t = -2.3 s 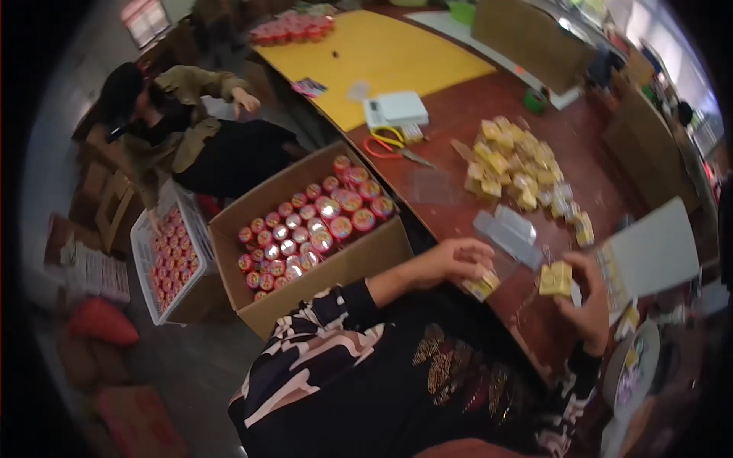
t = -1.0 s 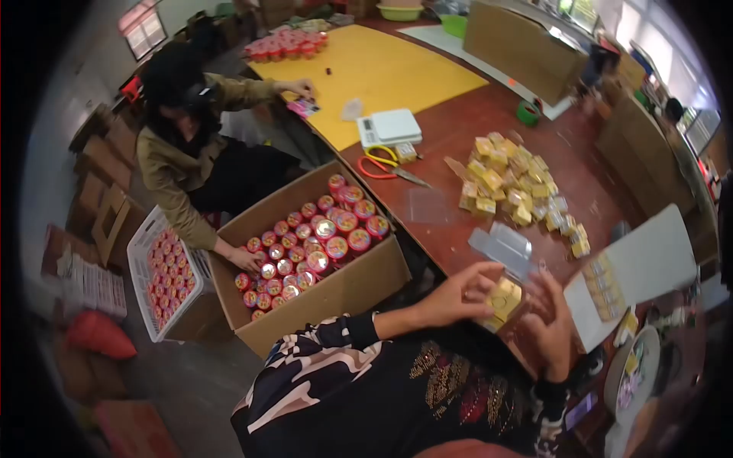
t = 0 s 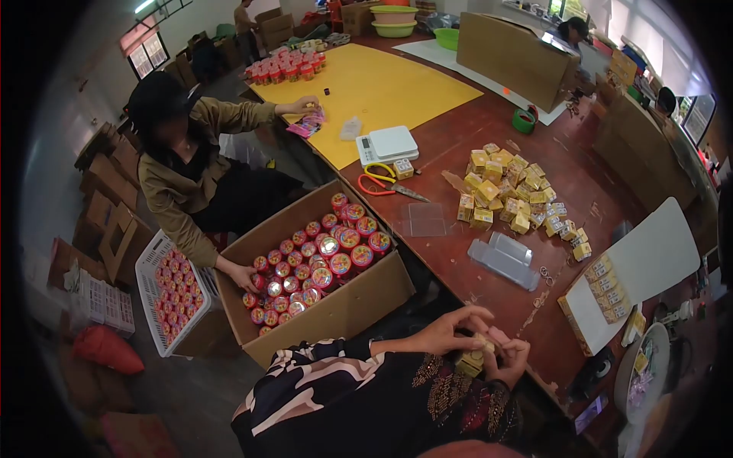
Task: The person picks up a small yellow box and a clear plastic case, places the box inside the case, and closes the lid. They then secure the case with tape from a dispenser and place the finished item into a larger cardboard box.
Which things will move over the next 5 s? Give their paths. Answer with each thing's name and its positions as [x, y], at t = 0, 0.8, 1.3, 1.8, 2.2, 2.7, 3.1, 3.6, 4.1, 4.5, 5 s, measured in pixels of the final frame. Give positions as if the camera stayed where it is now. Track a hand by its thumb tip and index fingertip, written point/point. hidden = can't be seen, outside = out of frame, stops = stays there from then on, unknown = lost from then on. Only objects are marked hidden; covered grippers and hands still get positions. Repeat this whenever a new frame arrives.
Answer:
clear plastic case with yellow box inside: [474, 356] [476, 362] [475, 362] [489, 358] [507, 344] [507, 346] [505, 351] [524, 346] [538, 333] [535, 329] [531, 334]
small yellow box with key ring: [480, 348] [479, 358] [479, 357] [492, 354] [511, 339] [511, 341] [509, 345] [528, 340] [539, 332] [536, 328] [533, 326]
left hand: [480, 343]/[487, 335] [485, 352]/[489, 346] [480, 345]/[488, 342] [480, 352]/[495, 341] [498, 340]/[510, 330] [498, 342]/[510, 332] [496, 345]/[509, 334] [514, 342]/[527, 328] [518, 344]/[534, 341] [517, 342]/[534, 339] [522, 337]/[532, 314]
right hand: [486, 350]/[499, 339] [490, 354]/[493, 351] [490, 350]/[491, 348] [504, 359]/[510, 350] [603, 393]/[599, 393] [596, 390]/[592, 390] [584, 398]/[580, 397] [590, 397]/[591, 395] [543, 351]/[559, 332] [535, 343]/[553, 329] [518, 353]/[545, 324]

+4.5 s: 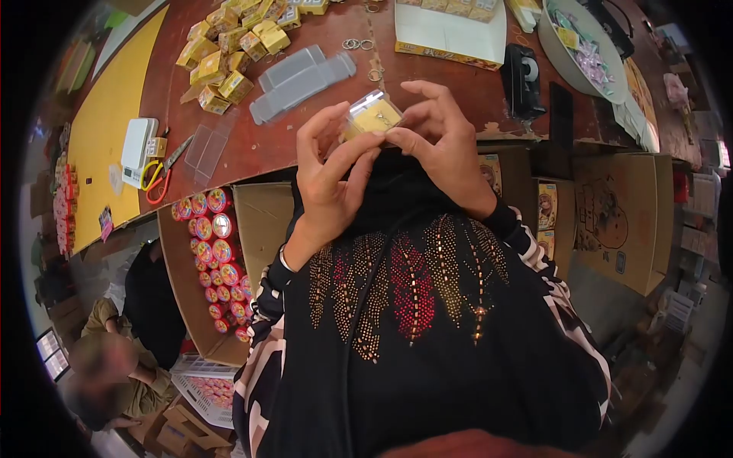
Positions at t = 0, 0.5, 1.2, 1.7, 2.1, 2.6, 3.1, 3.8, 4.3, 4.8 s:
clear plastic case with yellow box inside: [373, 119] [378, 128] [406, 153] [409, 152] [402, 143] [391, 119] [393, 125] [405, 139] [457, 114] outside
small yellow box with key ring: [373, 117] [370, 118] hidden hidden hidden hidden hidden hidden [456, 101] outside
left hand: [372, 153]/[379, 135] [369, 144]/[348, 110] [396, 181]/[395, 133] [397, 180]/[393, 132] [398, 174]/[389, 127] [388, 156]/[366, 111] [387, 153]/[367, 111] [394, 162]/[382, 121] [407, 141]/[439, 122] [406, 25]/outside
right hand: [394, 131]/[401, 92] [391, 160]/[386, 98] [551, 86]/[547, 90] [544, 96]/[538, 97] [539, 114]/[535, 114] [543, 113]/[543, 110] [424, 138]/[421, 95] [439, 137]/[412, 94] [475, 94]/[454, 73] outside

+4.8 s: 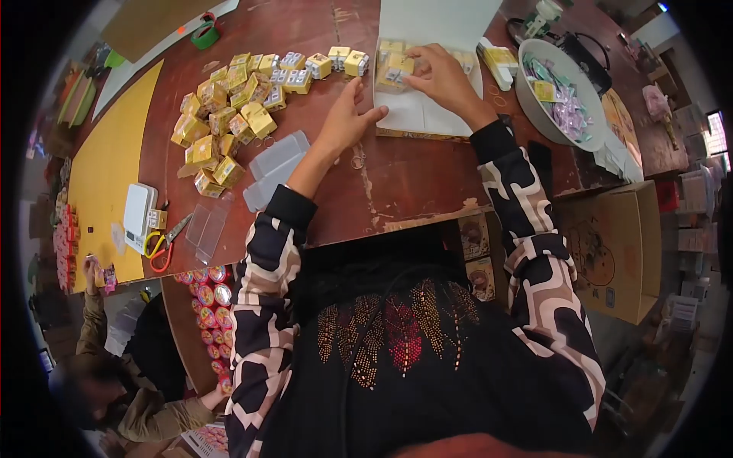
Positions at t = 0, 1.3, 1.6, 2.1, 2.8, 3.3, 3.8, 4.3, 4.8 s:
clear plastic case with yellow box inside: [395, 72] [382, 80] stops
clear plastic case: [277, 155] [283, 149] [287, 161] [312, 215] [327, 248] [323, 234] [321, 238] [305, 233] [289, 231]
small yellow box with key ring: [356, 63] [356, 63] [356, 63] [356, 63] [356, 63] [356, 63] [356, 63] [356, 63] [333, 57]
left hand: [383, 109]/[359, 76] [279, 167]/[272, 144] [272, 162]/[270, 157] [297, 217]/[290, 211] [334, 265]/[317, 224] [311, 233]/[297, 212] [319, 251]/[299, 206] [303, 249]/[286, 212] [291, 250]/[270, 214]
right hand: [406, 79]/[407, 55] [349, 184]/[343, 170] [333, 183]/[321, 152] [332, 216]/[325, 194] [351, 245]/[344, 227] [346, 226]/[337, 228] [335, 234]/[327, 204] [359, 50]/[359, 41] [343, 61]/[331, 42]

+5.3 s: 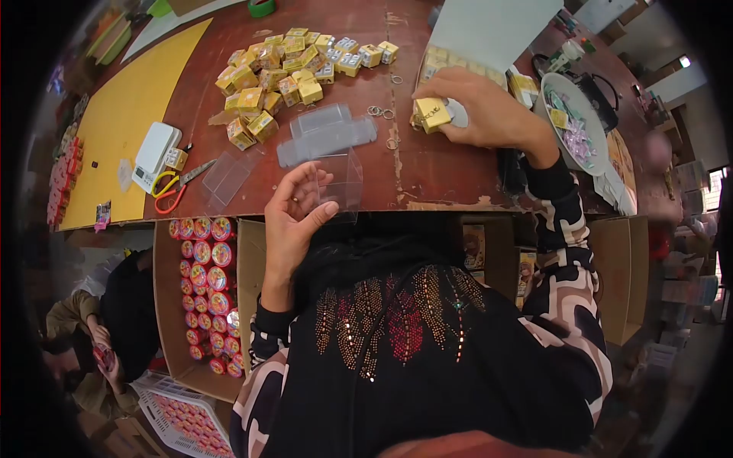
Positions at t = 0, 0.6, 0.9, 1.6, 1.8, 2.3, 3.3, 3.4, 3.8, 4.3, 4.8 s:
clear plastic case: [337, 188] [317, 193] [306, 187] [303, 188] [316, 193] [345, 200] [380, 196] [380, 197] [379, 201] [378, 201] [382, 214]
small yellow box with key ring: [432, 113] [411, 129] [404, 125] stops
small yellow box with barcode: [370, 55] [370, 55] [350, 62] [349, 101] [407, 160] [431, 172] [385, 167] [383, 172] [381, 173] [378, 182] [382, 203]
left hand: [337, 205]/[317, 164] [315, 211]/[298, 176] [305, 205]/[288, 173] [301, 202]/[286, 170] [314, 207]/[298, 173] [343, 211]/[331, 178] [374, 214]/[360, 175] [375, 213]/[360, 175] [376, 215]/[359, 176] [377, 211]/[356, 164] [380, 220]/[368, 188]
right hand: [446, 119]/[422, 94] [422, 128]/[404, 112] [340, 68]/[333, 46] [350, 103]/[329, 80] [407, 157]/[384, 143] [445, 172]/[422, 152] [394, 179]/[385, 154] [391, 183]/[381, 158] [388, 176]/[382, 156] [387, 195]/[388, 154] [385, 209]/[384, 191]

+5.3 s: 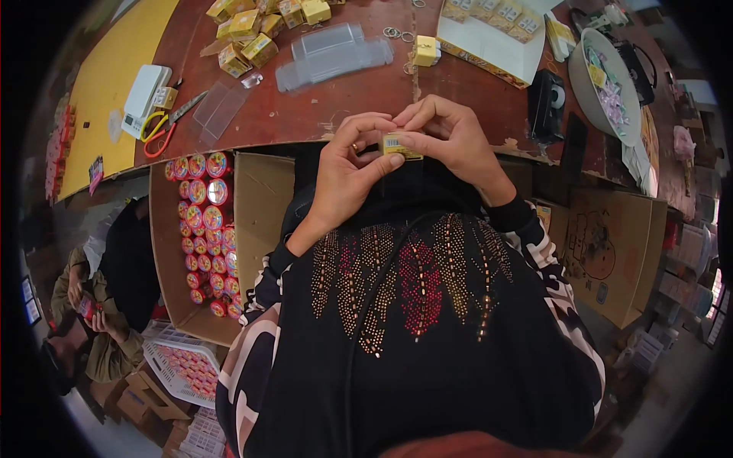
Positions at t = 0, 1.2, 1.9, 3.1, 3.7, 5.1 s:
clear plastic case: [402, 153] [407, 161] [401, 156] [365, 118] [399, 131] [408, 196]
small yellow box with key ring: [426, 50] [426, 50] [426, 50] [430, 41] [401, 117] [407, 186]
small yellow box with barcode: [402, 145] [408, 154] [399, 144] [359, 135] [394, 154] [408, 207]
left hand: [400, 159]/[393, 125] [404, 164]/[405, 131] [392, 161]/[389, 137] [356, 147]/[347, 103] [391, 166]/[386, 104] [403, 187]/[402, 170]
right hand: [407, 136]/[410, 130] [413, 138]/[420, 142] [515, 110]/[513, 97] [439, 53]/[428, 23] [445, 107]/[401, 60] [423, 186]/[421, 174]

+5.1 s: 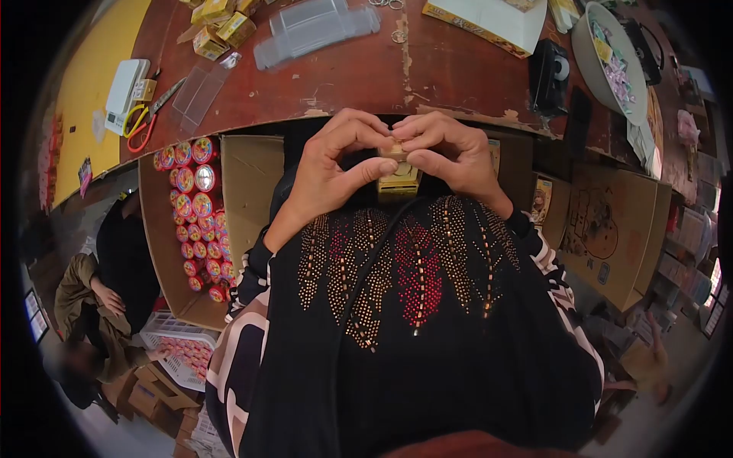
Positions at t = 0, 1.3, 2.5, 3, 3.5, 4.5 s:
clear plastic case: [397, 174] [412, 167] [410, 148] [408, 79] [407, 81] [424, 125]
small yellow box with key ring: [396, 163] [410, 158] [407, 137] [407, 76] [407, 79] [413, 148]
small yellow box with barcode: [397, 187] [410, 185] [410, 169] [417, 100] [420, 107] [426, 118]
left hand: [391, 165]/[390, 146] [396, 167]/[404, 141] [392, 150]/[392, 125] [397, 115]/[404, 94] [400, 117]/[413, 102] [402, 144]/[405, 99]
right hand: [413, 163]/[411, 149] [436, 156]/[434, 140] [558, 116]/[552, 118] [497, 113]/[502, 73] [430, 101]/[437, 61] [482, 115]/[490, 63]

